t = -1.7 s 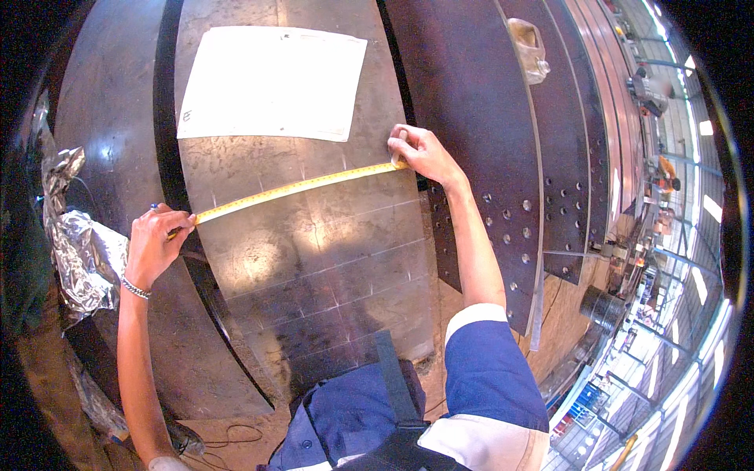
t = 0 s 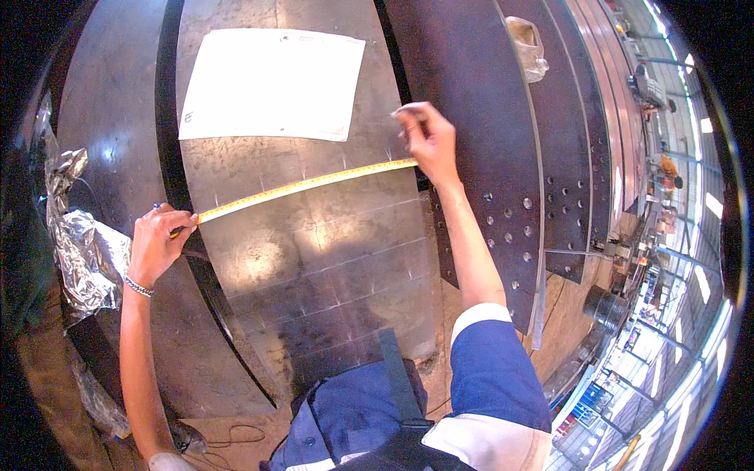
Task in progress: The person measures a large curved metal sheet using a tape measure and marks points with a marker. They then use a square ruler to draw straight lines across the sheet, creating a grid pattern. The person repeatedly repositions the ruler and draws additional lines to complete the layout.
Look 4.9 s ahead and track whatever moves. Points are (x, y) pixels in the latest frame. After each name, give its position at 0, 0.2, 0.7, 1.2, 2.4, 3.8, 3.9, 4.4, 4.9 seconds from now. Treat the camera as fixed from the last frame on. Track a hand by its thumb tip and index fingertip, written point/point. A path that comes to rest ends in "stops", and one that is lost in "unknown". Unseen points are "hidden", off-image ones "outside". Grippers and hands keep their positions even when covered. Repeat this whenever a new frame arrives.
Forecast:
yellow tape measure: (180, 228) (182, 228) (184, 224) (187, 221) (174, 226) (174, 225) (173, 226) (172, 231) (148, 254)
white chalk marker: (402, 115) (437, 128) hidden hidden hidden hidden hidden hidden hidden
left hand: (191, 224)/(191, 221) (191, 227)/(191, 222) (194, 222)/(192, 218) (196, 222)/(195, 215) (183, 230)/(184, 220) (183, 228)/(185, 218) (183, 228)/(184, 218) (183, 231)/(182, 223) (161, 254)/(159, 242)
right hand: (402, 117)/(402, 117) (445, 113)/(440, 118) (425, 166)/(420, 148) (417, 166)/(415, 152) (409, 171)/(406, 157) (408, 170)/(407, 159) (407, 170)/(406, 158) (410, 170)/(409, 157) (299, 200)/(296, 190)

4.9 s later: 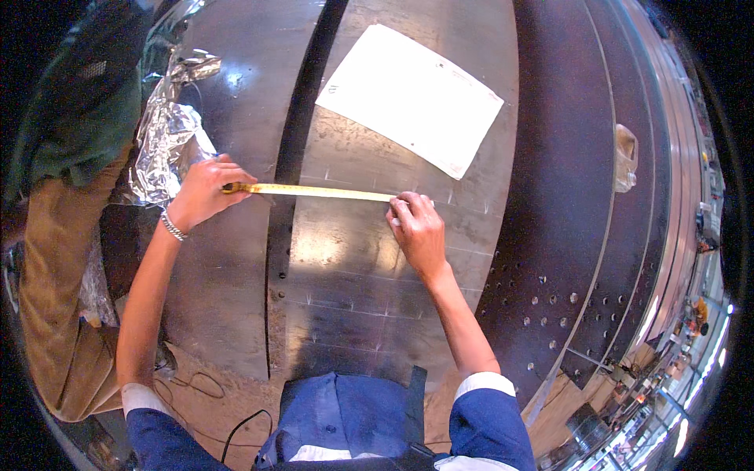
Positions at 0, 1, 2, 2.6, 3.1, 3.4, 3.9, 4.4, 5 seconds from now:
yellow tape measure: (234, 187) (248, 180) (251, 178) (251, 177) (249, 193) (248, 296) (250, 292) stops
left hand: (244, 194)/(249, 183) (254, 188)/(260, 178) (257, 184)/(264, 176) (257, 186)/(266, 176) (254, 203)/(261, 193) (251, 298)/(254, 290) (254, 294)/(258, 287) stops
right hand: (394, 214)/(397, 204) (393, 209)/(394, 198) (393, 210)/(395, 199) (394, 209)/(395, 199) (395, 230)/(396, 220) (371, 321)/(373, 316) (370, 314)/(372, 310) stops

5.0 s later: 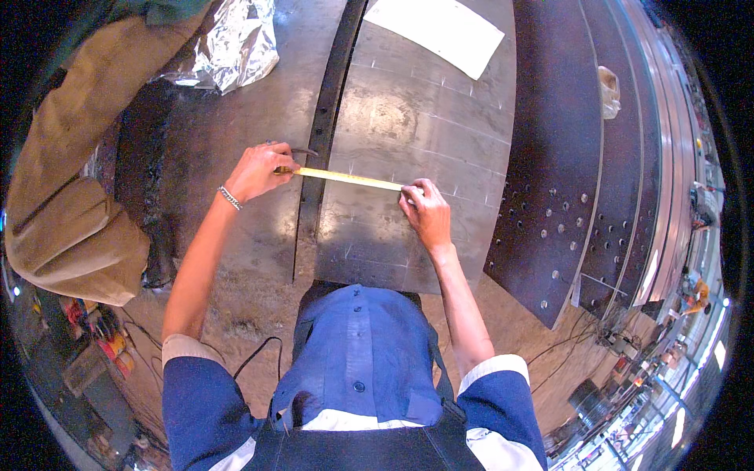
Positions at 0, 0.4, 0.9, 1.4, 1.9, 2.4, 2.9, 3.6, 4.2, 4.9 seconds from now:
yellow tape measure: (285, 170) (286, 171) (307, 201) (289, 198) (272, 195) (255, 191) stops
white chalk marker: hidden hidden hidden hidden hidden hidden (526, 329) (489, 276) (470, 250) (465, 257)
L-shaped metal square ruler: (602, 284) (602, 284) (602, 284) (602, 284) (542, 308) (584, 291) (590, 162) (494, 119) (478, 154) (468, 151)
left hand: (287, 175)/(291, 170) (286, 178)/(291, 169) (317, 217)/(313, 187) (276, 167)/(267, 159) (293, 169)/(288, 161) (359, 150)/(359, 142) (533, 221)/(537, 203) (506, 171)/(498, 170) (460, 127)/(456, 116) (466, 85)/(469, 76)
right hand: (403, 197)/(407, 192) (401, 199)/(405, 192) (377, 226)/(382, 212) (585, 270)/(580, 270) (532, 312)/(521, 298) (554, 299)/(560, 294) (510, 312)/(520, 287) (481, 257)/(472, 255) (462, 243)/(470, 241) (454, 247)/(464, 247)

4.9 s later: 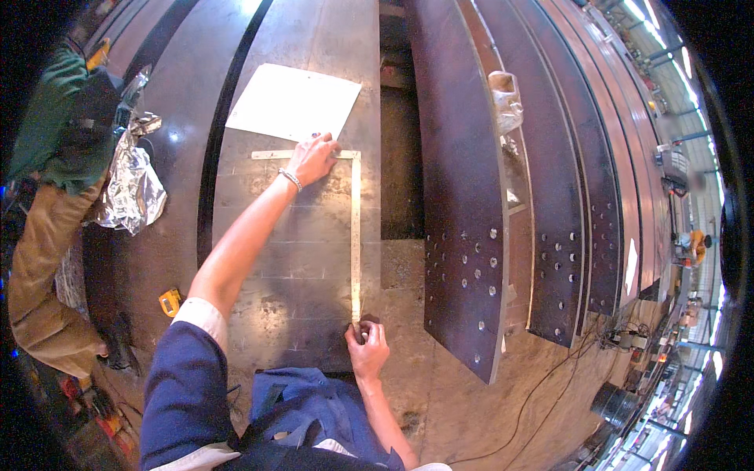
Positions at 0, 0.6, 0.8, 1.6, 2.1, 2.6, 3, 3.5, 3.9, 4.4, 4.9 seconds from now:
white chalk marker: (365, 333) (366, 338) (366, 335) (362, 337) (362, 324) (388, 316) (370, 324) (362, 330) stops
L-shaped metal square ruler: (356, 224) (348, 232) (352, 229) (354, 230) (353, 235) (369, 232) (358, 234) stops
left hand: (333, 160)/(335, 149) (320, 150)/(322, 139) (316, 154)/(318, 145) (328, 160)/(329, 155) (351, 171)/(329, 153) (354, 167)/(331, 155) (355, 169)/(334, 149) (349, 172)/(330, 149) (351, 171)/(329, 150) (349, 170)/(328, 150) (336, 160)/(329, 152)
right hand: (351, 326)/(363, 324) (350, 329)/(362, 327) (351, 327)/(363, 328) (350, 328)/(360, 325) (347, 316)/(361, 316) (376, 313)/(388, 308) (361, 318)/(370, 319) (348, 320)/(357, 320) stops

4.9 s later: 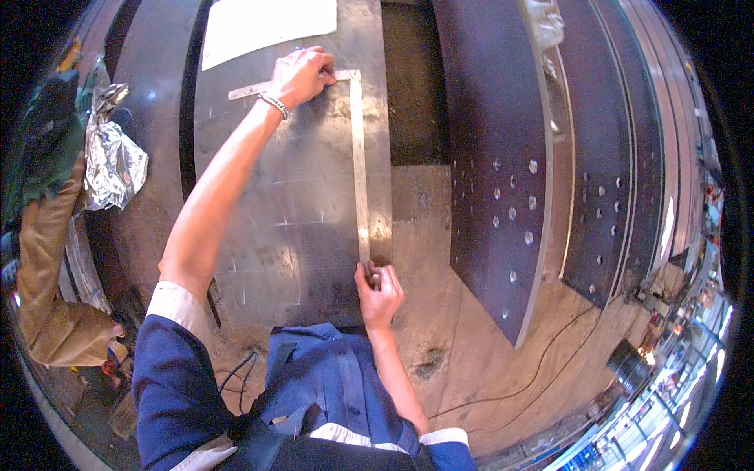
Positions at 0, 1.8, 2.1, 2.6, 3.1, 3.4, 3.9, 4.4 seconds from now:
white chalk marker: (375, 278) (372, 282) (371, 277) (373, 277) (373, 279) (391, 256) (396, 108) (367, 80)
left hand: (334, 80)/(324, 73) (349, 125)/(348, 77) (349, 124)/(347, 75) (350, 131)/(348, 74) (355, 144)/(351, 74) stops
right hand: (361, 265)/(371, 271) (359, 269)/(368, 276) (359, 263)/(369, 272) (360, 264)/(370, 272) (360, 265)/(371, 273) (381, 256)/(386, 254) (402, 117)/(405, 114) (366, 81)/(374, 82)

